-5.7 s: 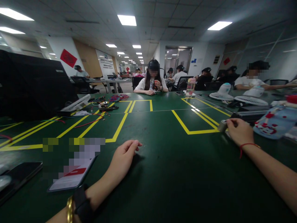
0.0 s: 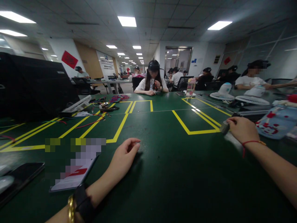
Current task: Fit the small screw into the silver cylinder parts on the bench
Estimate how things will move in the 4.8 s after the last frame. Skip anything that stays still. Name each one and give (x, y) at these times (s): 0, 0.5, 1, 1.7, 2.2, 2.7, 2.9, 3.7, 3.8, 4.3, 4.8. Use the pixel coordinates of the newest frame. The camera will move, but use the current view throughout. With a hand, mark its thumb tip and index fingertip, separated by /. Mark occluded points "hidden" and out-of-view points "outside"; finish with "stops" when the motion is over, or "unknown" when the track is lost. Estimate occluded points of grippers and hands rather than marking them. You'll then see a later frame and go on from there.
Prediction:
silver metal cylinder: (225, 128) (225, 128) (225, 128) (163, 167) (164, 166) (197, 128) (221, 124) (226, 126) stops
small dark screw: hidden hidden hidden (163, 164) (164, 164) (163, 175) (163, 175) hidden hidden hidden hidden
left hand: (140, 144)/(140, 141) (140, 144)/(141, 142) (140, 145)/(141, 143) (142, 145)/(144, 145) (159, 156)/(163, 156) (159, 165)/(162, 161) (142, 144)/(145, 143) (140, 144)/(140, 140) stops
right hand: (228, 120)/(227, 121) (226, 120)/(227, 121) (226, 122)/(228, 121) (165, 177)/(162, 162) (167, 179)/(163, 160) (193, 131)/(198, 123) (215, 125)/(220, 120) (181, 140)/(180, 140) (202, 123)/(201, 123) (229, 118)/(230, 120) (226, 121)/(228, 121)

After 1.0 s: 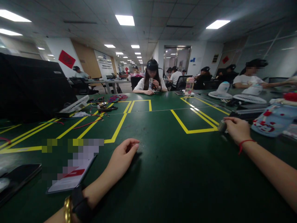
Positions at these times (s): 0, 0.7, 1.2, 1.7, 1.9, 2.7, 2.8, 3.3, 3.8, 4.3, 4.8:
silver metal cylinder: (222, 126) (161, 166) (162, 166) (195, 127) (220, 123) (223, 125) (223, 125) (223, 125) (223, 125) (184, 134) (163, 161)
small dark screw: hidden (162, 163) (162, 163) (161, 174) (161, 174) hidden hidden hidden hidden hidden (163, 158)
left hand: (139, 144)/(140, 143) (140, 145)/(143, 144) (157, 155)/(161, 156) (157, 165)/(161, 161) (141, 144)/(144, 143) (139, 143)/(139, 139) (139, 144)/(139, 139) (140, 144)/(140, 140) (140, 145)/(141, 140) (140, 145)/(141, 141) (156, 156)/(160, 152)
right hand: (225, 121)/(226, 119) (163, 176)/(160, 161) (165, 178)/(162, 160) (192, 130)/(196, 122) (213, 124)/(218, 119) (180, 139)/(178, 139) (200, 122)/(200, 121) (227, 117)/(228, 119) (224, 120)/(226, 120) (186, 138)/(187, 128) (165, 173)/(164, 147)

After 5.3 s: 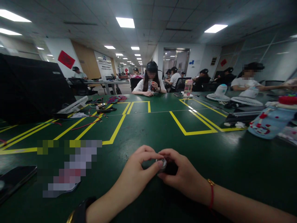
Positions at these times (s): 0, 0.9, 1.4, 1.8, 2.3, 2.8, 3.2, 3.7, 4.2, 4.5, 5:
silver metal cylinder: (161, 165) (223, 125) (221, 127) (221, 127) (221, 127) (221, 127) (221, 127) (221, 126) (165, 154) (160, 165) (162, 166)
small dark screw: (160, 164) (158, 172) (158, 172) hidden hidden hidden hidden hidden hidden (161, 162) (162, 163)
left hand: (162, 161)/(165, 160) (135, 142)/(137, 141) (136, 144)/(138, 146) (136, 144)/(139, 147) (137, 145)/(139, 148) (137, 146)/(139, 149) (138, 146)/(140, 149) (138, 146)/(140, 149) (138, 146)/(140, 150) (144, 149)/(148, 148) (154, 155)/(156, 153)
right hand: (162, 177)/(157, 157) (217, 126)/(221, 122) (161, 173)/(158, 166) (216, 117)/(215, 117) (224, 122)/(224, 122) (227, 122)/(226, 122) (224, 122)/(224, 122) (221, 124)/(226, 121) (168, 158)/(167, 146) (161, 176)/(161, 156) (163, 177)/(159, 163)

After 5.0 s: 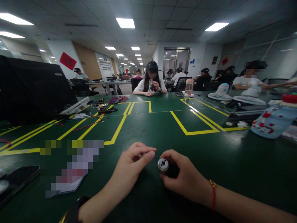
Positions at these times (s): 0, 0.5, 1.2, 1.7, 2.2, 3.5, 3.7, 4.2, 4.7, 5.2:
silver metal cylinder: (163, 166) (197, 128) (219, 126) (219, 126) (219, 126) (215, 125) (180, 138) (162, 165) (169, 157) (222, 124)
small dark screw: (163, 163) (161, 173) (161, 173) hidden hidden hidden hidden (163, 162) (161, 167) (160, 172)
left hand: (155, 155)/(158, 154) (155, 163)/(158, 157) (139, 145)/(141, 146) (140, 147)/(142, 149) (140, 147)/(142, 150) (141, 148)/(143, 151) (141, 148)/(143, 151) (153, 157)/(158, 153) (159, 168)/(160, 164) (143, 147)/(146, 145)
right hand: (164, 177)/(161, 163) (194, 129)/(199, 122) (166, 176)/(163, 160) (210, 120)/(211, 119) (222, 121)/(223, 121) (209, 124)/(214, 120) (182, 140)/(183, 132) (163, 177)/(164, 154) (168, 160)/(170, 147) (215, 125)/(222, 120)

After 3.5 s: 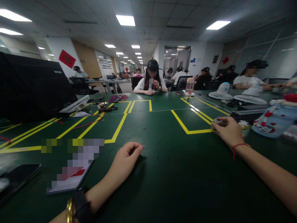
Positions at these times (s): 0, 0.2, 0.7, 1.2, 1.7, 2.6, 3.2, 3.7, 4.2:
silver metal cylinder: (217, 124) (182, 136) (164, 164) (171, 155) (223, 123) (224, 125) stops
small dark screw: hidden hidden (164, 161) (163, 166) (161, 171) hidden hidden hidden hidden
left hand: (142, 146)/(144, 150) (143, 146)/(144, 149) (155, 155)/(160, 151) (160, 167)/(162, 163) (145, 146)/(147, 144) (140, 144)/(143, 145) stops
right hand: (211, 123)/(216, 119) (184, 138)/(184, 131) (165, 176)/(165, 152) (170, 158)/(172, 146) (217, 124)/(224, 119) (211, 116)/(210, 116) (228, 119)/(228, 119) stops

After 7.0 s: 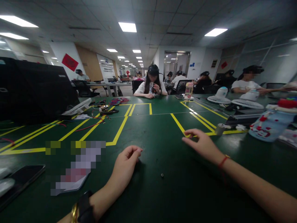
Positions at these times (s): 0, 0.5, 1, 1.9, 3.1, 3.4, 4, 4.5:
silver metal cylinder: (220, 129) (220, 129) (220, 129) (221, 127) (164, 168) (162, 170) stops
small dark screw: (162, 176) hidden hidden hidden (162, 166) (162, 170) hidden hidden
left hand: (142, 148)/(142, 152) (140, 162)/(143, 165) (136, 158)/(140, 161) (134, 157)/(138, 159) (158, 153)/(159, 153) (160, 167)/(162, 163) (163, 181)/(166, 175) (159, 164)/(161, 167)
right hand: (187, 141)/(187, 134) (211, 118)/(210, 118) (220, 123)/(220, 124) (217, 127)/(219, 122) (165, 181)/(160, 162) (163, 184)/(161, 168) (165, 176)/(159, 171) (165, 185)/(158, 167)

